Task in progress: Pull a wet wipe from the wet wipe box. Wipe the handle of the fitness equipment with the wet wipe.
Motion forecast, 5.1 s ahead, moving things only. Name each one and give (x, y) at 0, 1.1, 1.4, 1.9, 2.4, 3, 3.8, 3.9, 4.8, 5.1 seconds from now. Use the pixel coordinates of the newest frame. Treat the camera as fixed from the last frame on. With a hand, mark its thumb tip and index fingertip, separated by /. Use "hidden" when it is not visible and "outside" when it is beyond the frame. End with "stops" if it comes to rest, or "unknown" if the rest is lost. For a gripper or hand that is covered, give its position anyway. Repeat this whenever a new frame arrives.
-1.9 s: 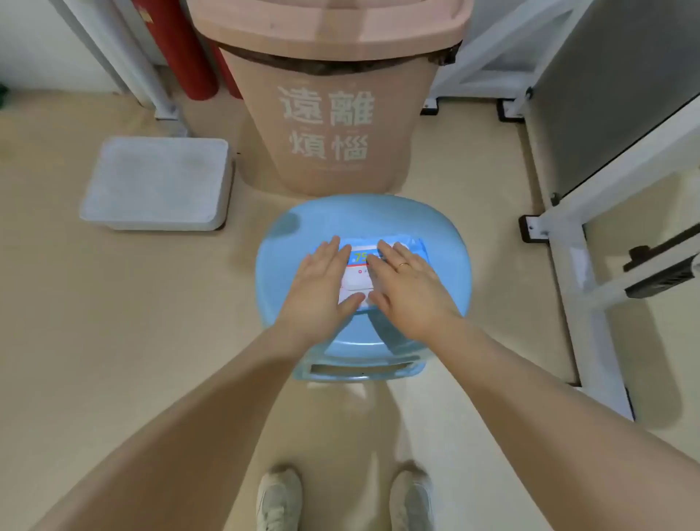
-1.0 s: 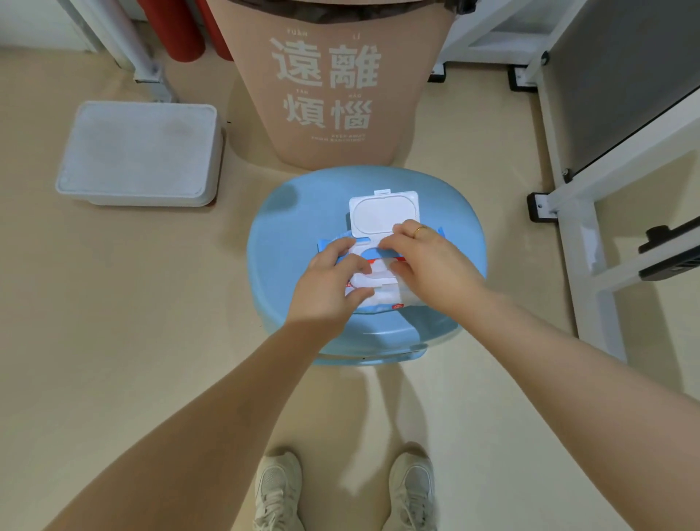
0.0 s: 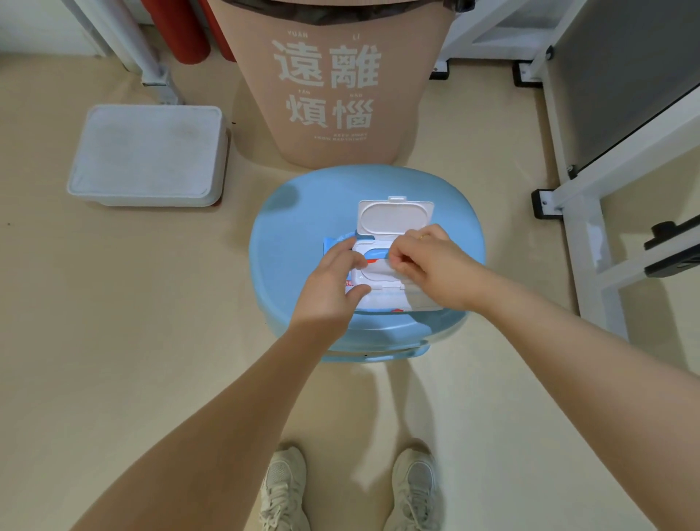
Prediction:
blue and white wet wipe pack: (383, 274) (392, 270) (396, 267) (403, 262) (396, 256) stops
white wet wipe: hidden (418, 242) (485, 228) (510, 252) (523, 247) hidden hidden hidden hidden hidden
left hand: (361, 283)/(366, 264) (366, 279)/(371, 250) (365, 275)/(374, 249) (387, 239)/(383, 200) (529, 145)/(541, 206) unknown
right hand: (403, 262)/(397, 271) (449, 213)/(444, 222) (564, 169)/(553, 181) (565, 208)/(565, 206) (549, 176)/(564, 191) unknown

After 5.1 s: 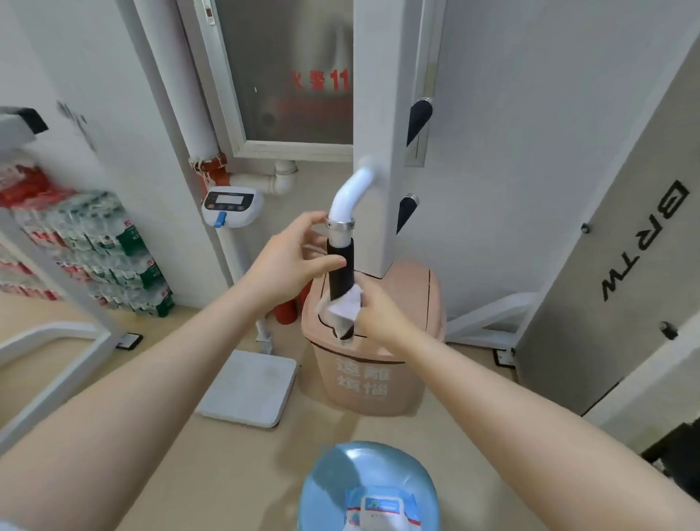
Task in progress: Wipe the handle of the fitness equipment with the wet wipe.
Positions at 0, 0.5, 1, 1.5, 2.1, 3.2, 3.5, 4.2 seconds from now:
white wet wipe: (342, 309) (346, 294) (343, 277) (323, 299) (363, 275) (352, 319) (359, 290) (332, 297)
left hand: (344, 257)/(339, 217) (338, 258)/(336, 240) (313, 254)/(325, 250) (306, 238)/(318, 233) (340, 266)/(344, 244) (332, 262)/(337, 245) (329, 261)/(337, 246) (275, 276)/(304, 259)
right hand: (336, 311)/(327, 295) (333, 301)/(336, 277) (347, 315)/(334, 321) (359, 327)/(349, 327) (355, 256)/(333, 261) (341, 312)/(353, 301) (351, 336)/(332, 285) (354, 329)/(347, 326)

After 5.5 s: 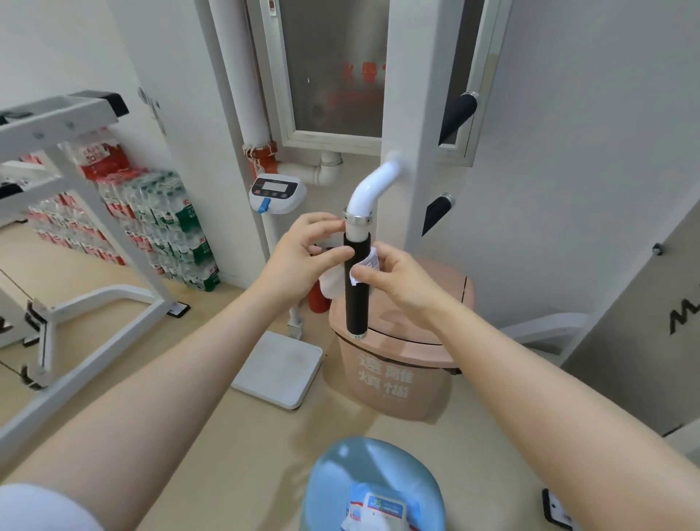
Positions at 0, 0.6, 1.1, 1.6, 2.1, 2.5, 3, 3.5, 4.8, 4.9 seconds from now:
white wet wipe: (359, 269) (369, 303) (376, 277) (380, 319) (465, 222) (439, 215) (420, 211) (422, 210) (409, 230) (413, 229)
left hand: (349, 247)/(353, 222) (362, 260)/(365, 239) (353, 245)/(373, 243) (341, 253)/(345, 225) (437, 214)/(456, 184) (402, 221)/(416, 166) (384, 221)/(406, 161) (388, 224)/(402, 167) stops
right hand: (348, 268)/(343, 255) (355, 305)/(355, 284) (358, 271)/(369, 241) (374, 322)/(368, 307) (478, 225)/(458, 205) (432, 238)/(410, 243) (421, 236)/(397, 222) (426, 225)/(399, 214) (405, 234)/(403, 232) (410, 228)/(410, 232)

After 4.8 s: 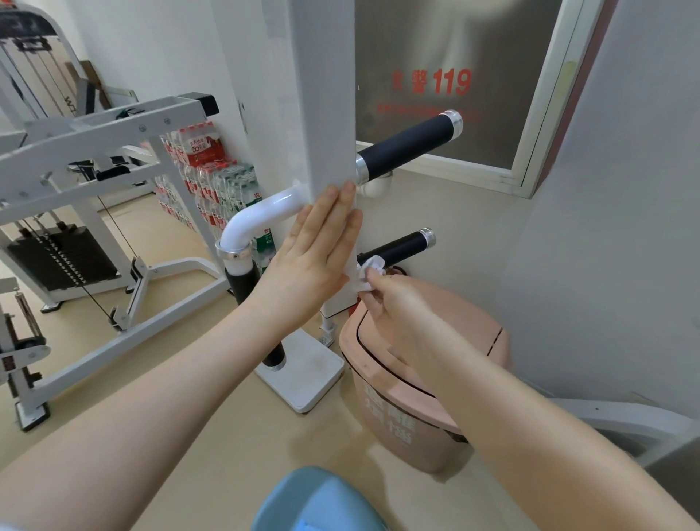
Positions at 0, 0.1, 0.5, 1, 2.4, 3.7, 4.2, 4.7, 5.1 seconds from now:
white wet wipe: (371, 273) (375, 273) (393, 241) (386, 254) (407, 139) (462, 133) (434, 158) (401, 174) (374, 126)
left hand: (328, 269)/(342, 205) (329, 268)/(344, 206) (332, 274)/(346, 207) (339, 281)/(351, 212) (373, 145)/(359, 89) (326, 164)/(348, 93) (327, 165)/(351, 94) (324, 162)/(345, 92) (320, 163)/(341, 91)
right hand: (364, 276)/(362, 273) (371, 271)/(369, 275) (412, 248)/(390, 230) (411, 260)/(386, 258) (442, 165)/(412, 136) (454, 152)/(451, 135) (418, 163)/(423, 150) (406, 170)/(401, 168) (365, 143)/(355, 161)

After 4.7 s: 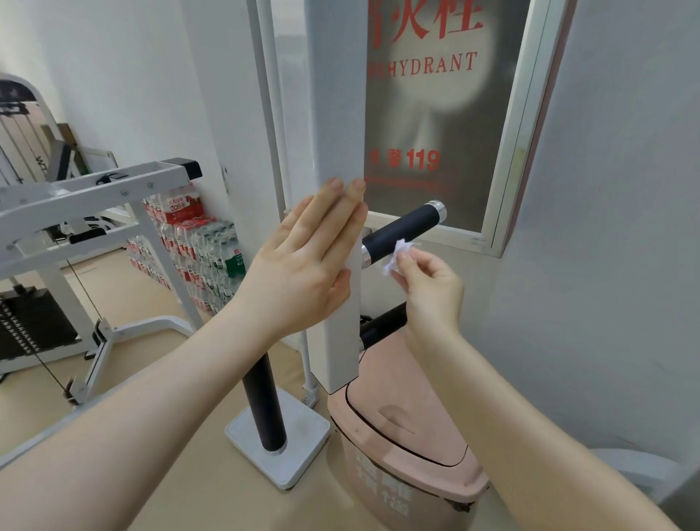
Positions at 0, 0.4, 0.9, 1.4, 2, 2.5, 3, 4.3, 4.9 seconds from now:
white wet wipe: (397, 256) (372, 217) (381, 217) (375, 218) (403, 206) (376, 225) (377, 220) (369, 285) (399, 312)
left hand: (333, 254)/(353, 198) (329, 254)/(349, 197) (332, 253)/(353, 195) (333, 253)/(353, 196) (330, 251)/(351, 196) (332, 253)/(354, 197) (335, 255)/(354, 204) (329, 255)/(348, 202) (293, 334)/(321, 272)
right hand: (401, 253)/(396, 250) (365, 231)/(356, 245) (402, 205)/(394, 212) (425, 231)/(394, 225) (431, 215)/(411, 206) (388, 219)/(368, 217) (412, 225)/(382, 223) (365, 292)/(359, 269) (401, 326)/(391, 298)

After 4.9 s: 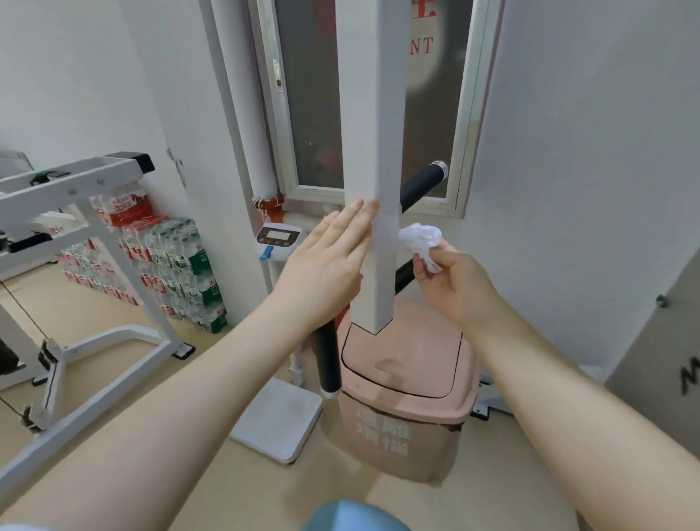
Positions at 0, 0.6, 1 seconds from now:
white wet wipe: (422, 243) outside hidden
left hand: (341, 271)/(362, 215) outside unknown
right hand: (424, 256)/(417, 232) outside unknown

